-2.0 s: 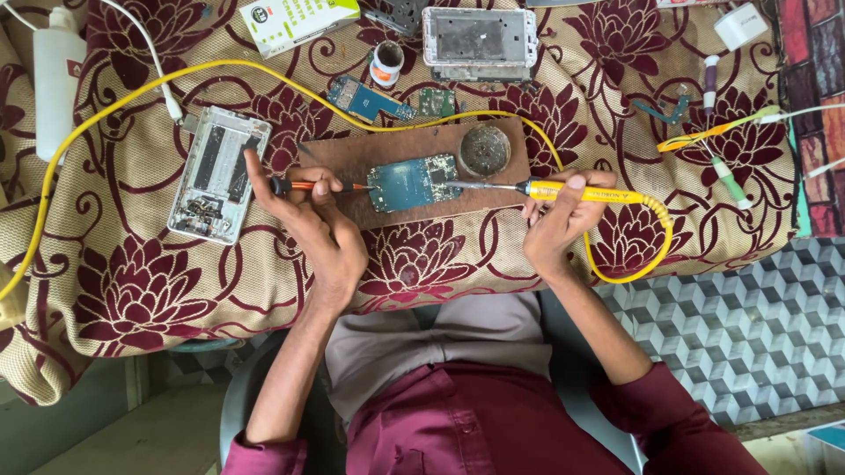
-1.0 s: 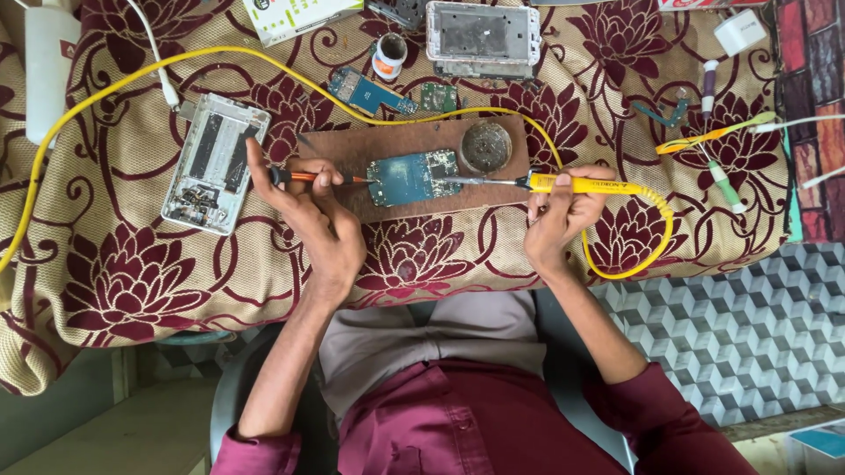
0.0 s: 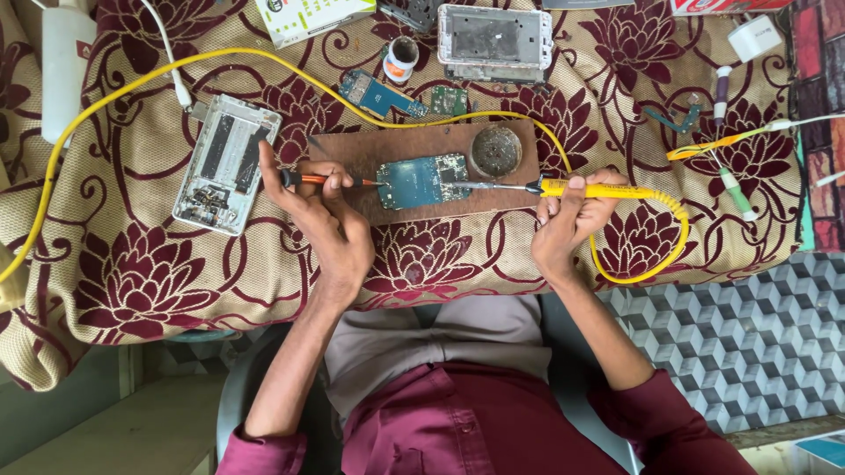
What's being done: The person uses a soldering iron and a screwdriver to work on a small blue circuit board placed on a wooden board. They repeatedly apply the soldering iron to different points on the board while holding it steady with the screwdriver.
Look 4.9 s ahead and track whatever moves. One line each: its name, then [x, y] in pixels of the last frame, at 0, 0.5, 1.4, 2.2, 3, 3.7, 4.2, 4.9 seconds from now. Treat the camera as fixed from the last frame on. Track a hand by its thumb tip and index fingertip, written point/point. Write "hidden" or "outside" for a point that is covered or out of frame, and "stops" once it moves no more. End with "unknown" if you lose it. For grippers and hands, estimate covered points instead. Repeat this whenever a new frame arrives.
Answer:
yellow soldering iron: [572, 189] [570, 188] [568, 187] [569, 184] [567, 183] [567, 198] [560, 186] [552, 191]
right hand: [576, 180]/[586, 179] [578, 181]/[588, 178] [576, 180]/[580, 179] [578, 176]/[585, 175] [575, 173]/[580, 174] [570, 188]/[583, 191] [557, 173]/[574, 175] [544, 174]/[558, 181]

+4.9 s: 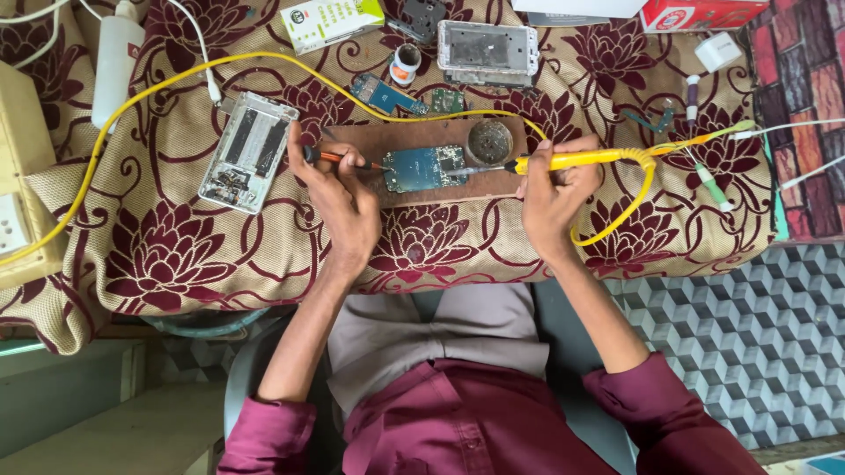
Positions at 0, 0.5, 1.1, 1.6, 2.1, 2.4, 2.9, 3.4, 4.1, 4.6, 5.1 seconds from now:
yellow soldering iron: [545, 162] [551, 171] [574, 181] [571, 174] [561, 186] [588, 188] [573, 170] [554, 168] [565, 189] [548, 185] [549, 185]
orange and black screwdriver: [333, 158] [332, 162] [331, 156] [326, 156] [326, 164] [329, 170] [331, 167] [324, 174] [334, 176] [325, 166] [325, 171]
left hand: [342, 163]/[294, 125] [343, 168]/[290, 131] [342, 163]/[284, 125] [336, 162]/[274, 133] [339, 174]/[277, 134] [345, 174]/[287, 138] [338, 163]/[294, 127] [331, 169]/[320, 148] [340, 170]/[333, 146] [326, 163]/[309, 130] [326, 167]/[309, 137]
right hand: [538, 147]/[550, 153] [549, 157]/[547, 166] [587, 177]/[576, 175] [579, 174]/[576, 165] [563, 191]/[562, 178] [632, 182]/[595, 181] [617, 166]/[573, 164] [578, 169]/[552, 163] [585, 184]/[565, 183] [571, 175]/[545, 178] [573, 177]/[549, 181]

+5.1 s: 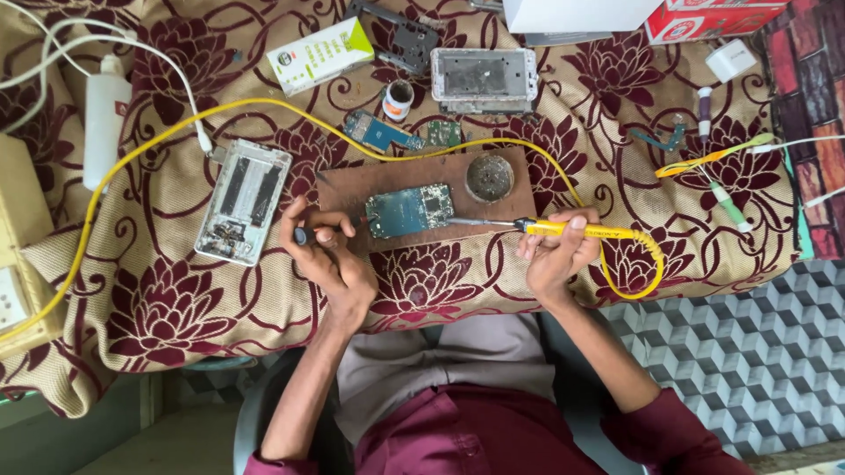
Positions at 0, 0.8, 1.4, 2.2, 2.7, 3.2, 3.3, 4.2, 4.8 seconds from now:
right hand: [578, 221]/[553, 223] [552, 224]/[553, 227] [560, 222]/[556, 226] [553, 211]/[551, 218] [557, 216]/[553, 221] [559, 216]/[553, 219] [557, 216]/[551, 221] [553, 222]/[547, 219] [550, 227]/[552, 225]

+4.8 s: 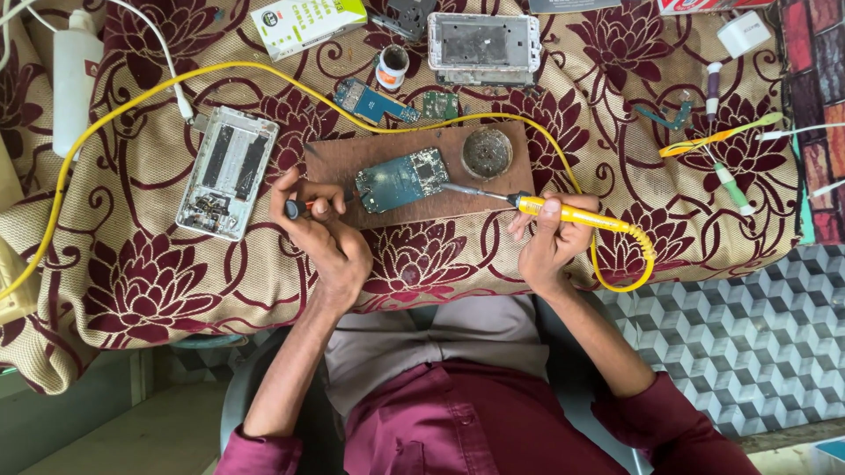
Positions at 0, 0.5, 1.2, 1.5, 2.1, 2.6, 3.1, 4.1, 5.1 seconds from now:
yellow soldering iron: [547, 210] [544, 207] [549, 203] [552, 200] [547, 198] [555, 205] [551, 205] [586, 187] [575, 178]
left hand: [315, 200]/[295, 173] [314, 199]/[295, 173] [312, 200]/[291, 173] [313, 199]/[291, 172] [315, 199]/[291, 171] [315, 198]/[292, 170] [313, 198]/[293, 169] [305, 205]/[277, 171] [308, 196]/[280, 166]
right hand: [549, 205]/[550, 203] [547, 201]/[547, 202] [553, 198]/[549, 198] [556, 197]/[549, 194] [551, 196]/[546, 189] [564, 199]/[553, 201] [560, 199]/[558, 191] [585, 184]/[582, 173] [575, 175]/[571, 171]

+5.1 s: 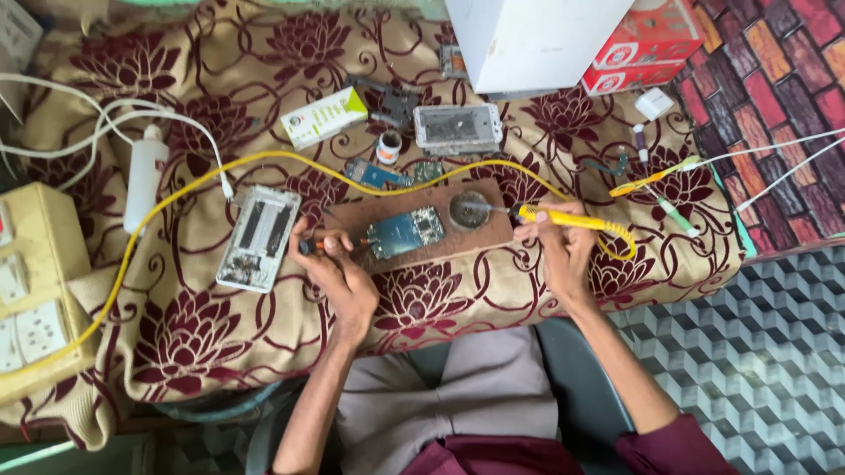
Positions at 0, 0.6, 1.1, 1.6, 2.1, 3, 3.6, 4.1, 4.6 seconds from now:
yellow soldering iron: [544, 215] [536, 195] [555, 201] [549, 200] [551, 212] [525, 238] stops
right hand: [543, 213]/[539, 210] [533, 194]/[526, 192] [554, 194]/[547, 195] [546, 194]/[540, 198] [550, 205]/[545, 205] [536, 232]/[526, 234] [530, 233]/[519, 241] stops

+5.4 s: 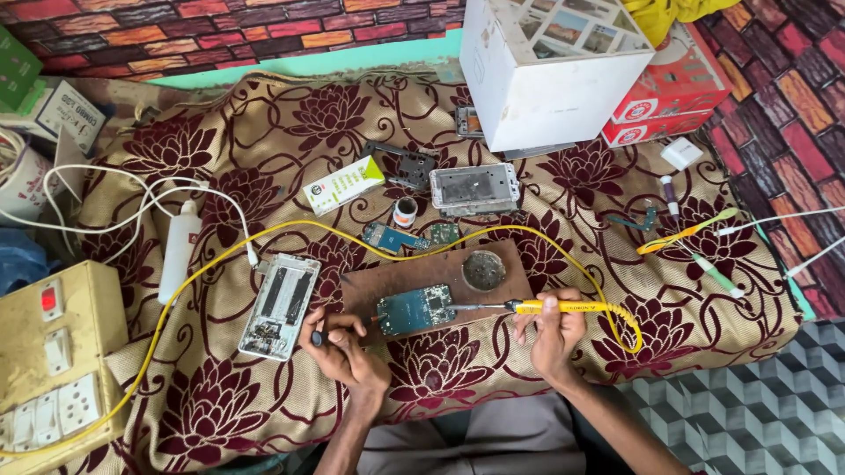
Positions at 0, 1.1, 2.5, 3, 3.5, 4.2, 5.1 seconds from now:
yellow soldering iron: [540, 306] [542, 312] [526, 303] [525, 283] [529, 279] [531, 277] [533, 293]
left hand: [328, 340]/[321, 314] [334, 328]/[318, 305] stops
right hand: [551, 302]/[539, 303] [556, 306]/[541, 306] [527, 290]/[528, 298] [521, 271]/[526, 285] [526, 264]/[530, 283] [526, 267]/[526, 280] [533, 278]/[536, 299]

